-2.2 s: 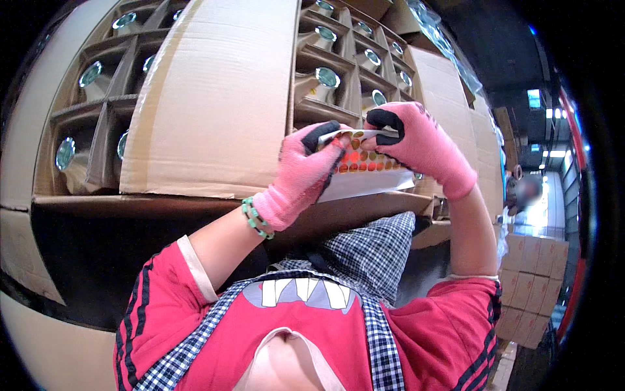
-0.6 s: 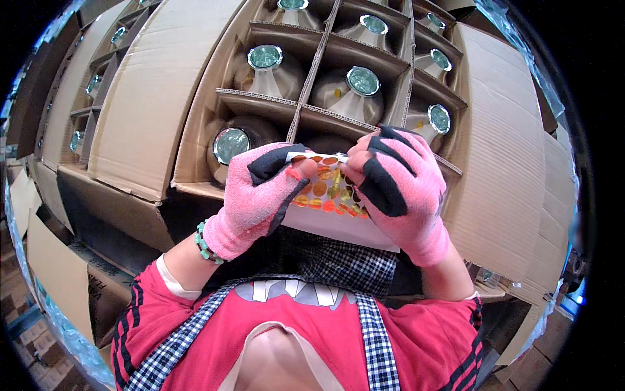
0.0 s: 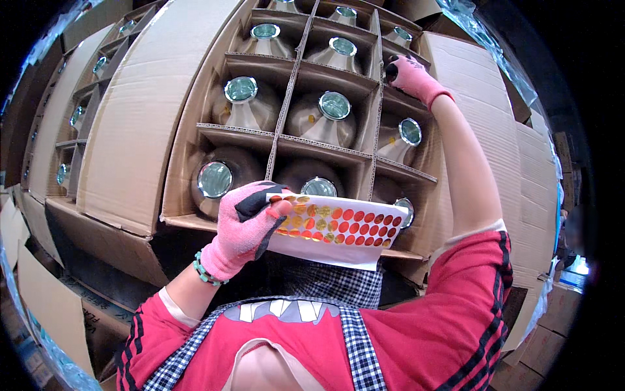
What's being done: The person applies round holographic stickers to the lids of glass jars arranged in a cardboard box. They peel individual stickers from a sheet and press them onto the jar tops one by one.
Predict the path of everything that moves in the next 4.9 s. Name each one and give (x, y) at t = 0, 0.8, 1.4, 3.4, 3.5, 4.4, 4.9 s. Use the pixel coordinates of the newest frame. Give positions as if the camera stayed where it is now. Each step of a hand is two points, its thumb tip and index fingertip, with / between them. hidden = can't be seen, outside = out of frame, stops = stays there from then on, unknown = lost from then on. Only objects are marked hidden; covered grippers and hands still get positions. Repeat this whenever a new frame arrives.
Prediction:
white sheet of round holographic stickers: (332, 231) (315, 217) (310, 217) (299, 206) (298, 205) (325, 207) (330, 204)
round gold sticker: (359, 128) (393, 80) stops
round gold sticker: hidden (301, 182) (307, 179) (325, 60) stops
round gold sticker: hidden hidden hidden (282, 166) (282, 166) (256, 73) (249, 47)
left hand: (289, 208)/(288, 195) (282, 195)/(286, 180) (282, 187)/(289, 180) (271, 180)/(280, 168) (271, 180)/(279, 168) (291, 191)/(296, 177) (282, 189)/(285, 176)
right hand: (393, 77)/(392, 71) (320, 188)/(335, 174) (324, 198)/(313, 176) (299, 176)/(293, 158) (300, 176)/(293, 158) (259, 39)/(261, 35) (267, 54)/(283, 53)

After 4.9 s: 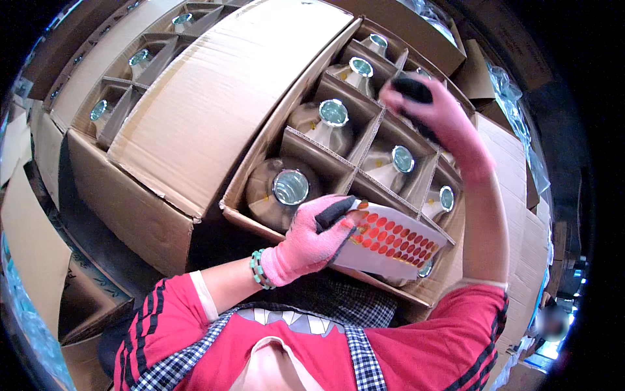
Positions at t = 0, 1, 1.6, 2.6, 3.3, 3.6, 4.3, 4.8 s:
white sheet of round holographic stickers: (389, 243) (372, 246) (367, 243) (389, 249) (393, 236) (369, 244) (351, 263) (348, 269)
left hand: (355, 219)/(356, 207) (355, 215)/(355, 209) (351, 221)/(354, 210) (347, 240)/(359, 228) (354, 230)/(354, 221) (336, 227)/(337, 199) (309, 225)/(309, 208) (314, 256)/(319, 231)
right hand: (386, 101)/(391, 102) (376, 219)/(380, 205) (380, 222)/(383, 201) (455, 105)/(454, 101) (468, 250)/(450, 208) (417, 258)/(427, 238) (404, 268)/(420, 242) (401, 268)/(415, 244)

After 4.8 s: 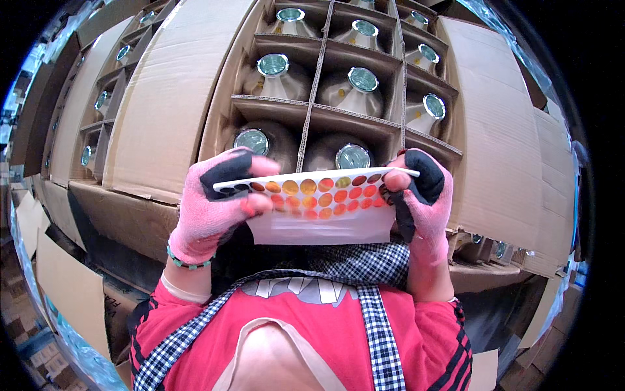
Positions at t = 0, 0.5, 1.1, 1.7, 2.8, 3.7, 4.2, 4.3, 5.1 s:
white sheet of round holographic stickers: (318, 206) (329, 197) (319, 248) (318, 251) (351, 269) (345, 273) (346, 273) (343, 274) (343, 259)
round gold sticker: hidden (471, 216) (384, 183) (402, 204) (355, 233) hidden hidden hidden hidden
left hand: (272, 202)/(270, 176) (224, 191)/(227, 179) (286, 245)/(286, 227) (281, 254)/(289, 227) (335, 240)/(352, 220) (319, 260)/(330, 246) (320, 256)/(327, 243) (321, 258)/(325, 245) (318, 232)/(314, 223)
right hand: (390, 191)/(395, 158) (494, 239)/(398, 144) (370, 194)/(398, 180) (396, 245)/(395, 176) (361, 253)/(313, 184) (347, 280)/(310, 207) (342, 275)/(315, 204) (342, 277)/(315, 205) (355, 242)/(349, 181)

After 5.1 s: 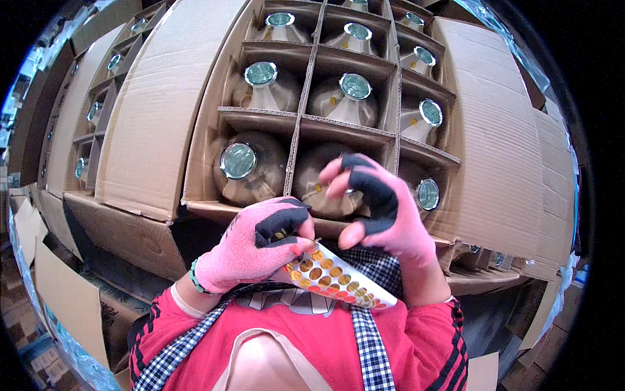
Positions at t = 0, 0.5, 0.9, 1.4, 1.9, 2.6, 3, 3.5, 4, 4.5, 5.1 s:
white sheet of round holographic stickers: (332, 278) (336, 273) (333, 272) (333, 261) (214, 197) (196, 196) (200, 198) (200, 196) (199, 184) (201, 195) (199, 229)
round gold sticker: hidden hidden hidden (335, 194) (388, 157) (436, 26) hidden hidden hidden hidden hidden
left hand: (306, 250)/(302, 241) (310, 243)/(305, 230) (310, 244)/(305, 231) (312, 236)/(305, 224) (154, 173)/(156, 166) (131, 171)/(144, 164) (138, 169)/(144, 176) (138, 167)/(146, 176) (137, 162)/(149, 155) (155, 201)/(149, 183) (146, 204)/(140, 193)
right hand: (341, 265)/(337, 198) (322, 246)/(329, 230) (326, 236)/(334, 225) (344, 205)/(352, 196) (402, 165)/(399, 164) (435, 26)/(440, 26) (399, 25)/(402, 20) (419, 15)/(430, 11) (289, 154)/(284, 96) (248, 171)/(255, 131) (275, 192)/(256, 162)

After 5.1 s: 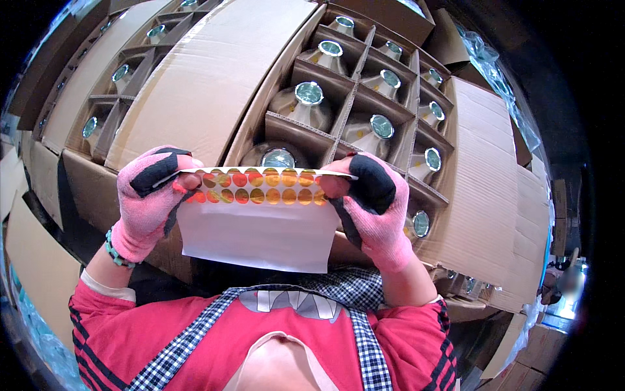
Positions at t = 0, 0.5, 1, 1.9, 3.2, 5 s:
white sheet of round holographic stickers: (259, 217) (263, 201) (267, 208) (269, 215) (249, 179) (250, 176)
round gold sticker: hidden (336, 154) (339, 159) (345, 168) hidden hidden
left hand: (196, 181)/(196, 168) (197, 164)/(199, 159) (204, 170)/(205, 165) (202, 175)/(204, 171) (197, 151)/(199, 148) (208, 152)/(211, 147)
right hand: (334, 198)/(328, 171) (331, 174)/(341, 141) (342, 167)/(346, 159) (348, 173)/(354, 155) (418, 102)/(420, 98) (295, 142)/(299, 130)

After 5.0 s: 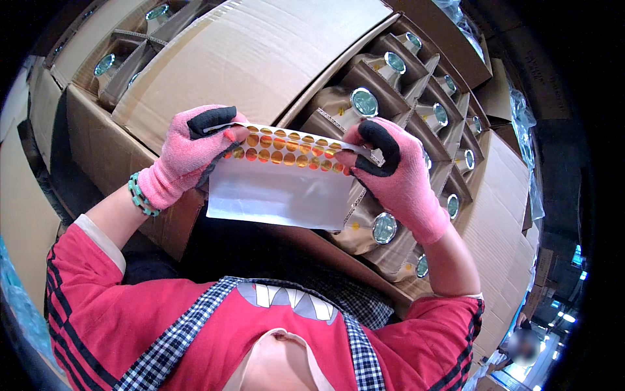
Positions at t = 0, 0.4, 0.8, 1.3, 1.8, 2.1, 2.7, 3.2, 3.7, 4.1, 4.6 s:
white sheet of round holographic stickers: (283, 178) (284, 178) (283, 180) (291, 183) (287, 183) (284, 182) (223, 149) (141, 130) (151, 322) (344, 324) (258, 245)
cardboard box flap with taped edge: (244, 64) (244, 64) (244, 64) (244, 64) (244, 64) (244, 64) (244, 64) (244, 64) (519, 230) hidden hidden
plain cardboard box flap: hidden hidden hidden hidden hidden hidden hidden hidden hidden (443, 191) (372, 150)
left hand: (240, 134)/(244, 127) (241, 132)/(244, 126) (236, 139)/(237, 133) (247, 151)/(243, 148) (242, 149)/(246, 149) (243, 145)/(243, 144) (165, 94)/(182, 89) (108, 96)/(123, 84) unknown
right hand: (346, 157)/(354, 145) (352, 156)/(362, 142) (390, 107)/(391, 99) (403, 43)/(407, 42) (411, 40)/(432, 32) (384, 164)/(399, 131) (324, 259)/(357, 230) (326, 254)/(350, 238) (352, 262)/(377, 251) (414, 275)/(421, 258) (444, 326)/(404, 262)

